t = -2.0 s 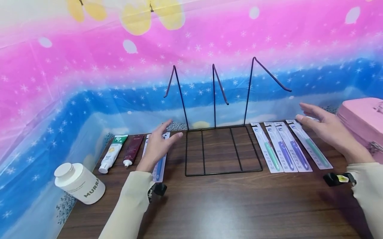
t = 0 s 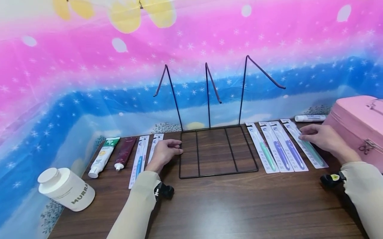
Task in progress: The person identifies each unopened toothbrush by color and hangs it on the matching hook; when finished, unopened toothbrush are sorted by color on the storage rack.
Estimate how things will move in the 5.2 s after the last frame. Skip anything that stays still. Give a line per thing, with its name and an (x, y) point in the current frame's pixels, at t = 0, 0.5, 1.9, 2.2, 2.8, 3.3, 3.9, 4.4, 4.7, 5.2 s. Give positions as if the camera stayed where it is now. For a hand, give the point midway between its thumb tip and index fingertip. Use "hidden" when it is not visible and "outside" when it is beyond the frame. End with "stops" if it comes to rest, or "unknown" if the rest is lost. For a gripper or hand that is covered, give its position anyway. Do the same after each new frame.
packaged green toothbrush: (305, 143) (304, 144) (303, 141) (306, 133) (303, 120) (299, 108) (297, 105) (292, 117) (285, 122) (275, 119)
right hand: (291, 133) (288, 131) (288, 125) (293, 116) (297, 99) (296, 97) (295, 92) (290, 104) (283, 109) (272, 107)

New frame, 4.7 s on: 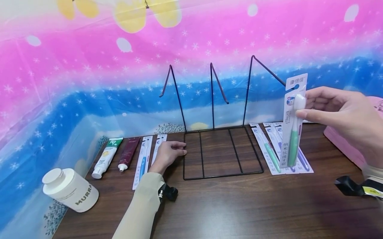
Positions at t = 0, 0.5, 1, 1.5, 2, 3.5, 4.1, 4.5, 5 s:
packaged green toothbrush: (293, 123) (283, 120) (270, 105) (259, 94) (254, 90) (253, 86) stops
right hand: (291, 110) (280, 108) (266, 95) (255, 83) (250, 79) (284, 109) (281, 121) (282, 126) (279, 131)

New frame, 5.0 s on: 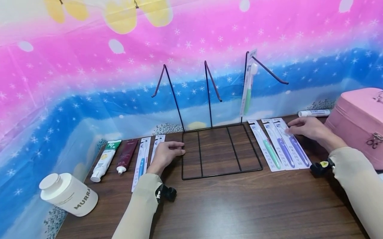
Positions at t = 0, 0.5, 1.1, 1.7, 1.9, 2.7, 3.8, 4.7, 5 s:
packaged purple toothbrush: (293, 143) (293, 143) (293, 143) (295, 143) (295, 143) (299, 131) (292, 108) (275, 122) (247, 126)
right hand: (278, 128) (278, 130) (279, 130) (279, 129) (279, 129) (281, 119) (287, 102) (272, 116) (244, 121)

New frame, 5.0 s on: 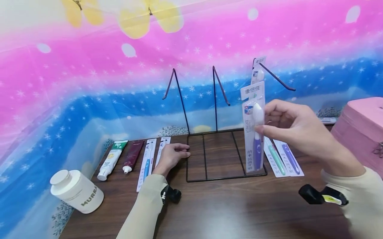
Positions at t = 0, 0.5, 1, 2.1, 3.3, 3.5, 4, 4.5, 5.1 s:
packaged purple toothbrush: (254, 129) (235, 130) (230, 132) (223, 112) (218, 94) stops
right hand: (251, 124) (232, 126) (228, 129) (219, 108) (215, 92) (220, 96) (236, 108) (260, 109) (272, 112)

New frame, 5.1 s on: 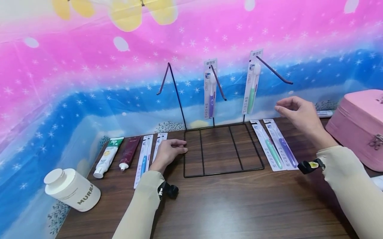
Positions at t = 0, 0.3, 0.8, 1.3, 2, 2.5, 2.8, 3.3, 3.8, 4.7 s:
packaged purple toothbrush: (281, 144) (281, 144) (281, 144) (282, 143) (282, 142) (286, 139) (288, 134) (286, 127) (284, 117) (296, 100)
right hand: (269, 107) (269, 114) (268, 125) (267, 129) (268, 126) (272, 122) (275, 116) (276, 107) (279, 102) (295, 90)

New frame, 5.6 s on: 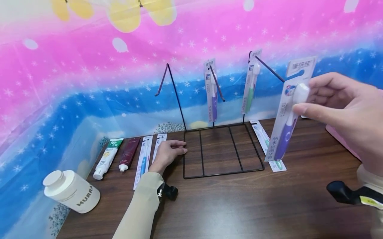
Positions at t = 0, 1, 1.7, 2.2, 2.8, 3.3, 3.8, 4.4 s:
packaged purple toothbrush: (289, 112) (228, 132) (216, 113) (213, 101) stops
right hand: (291, 101) (223, 120) (213, 106) (210, 93) (210, 90) (213, 94) (238, 103) (257, 106)

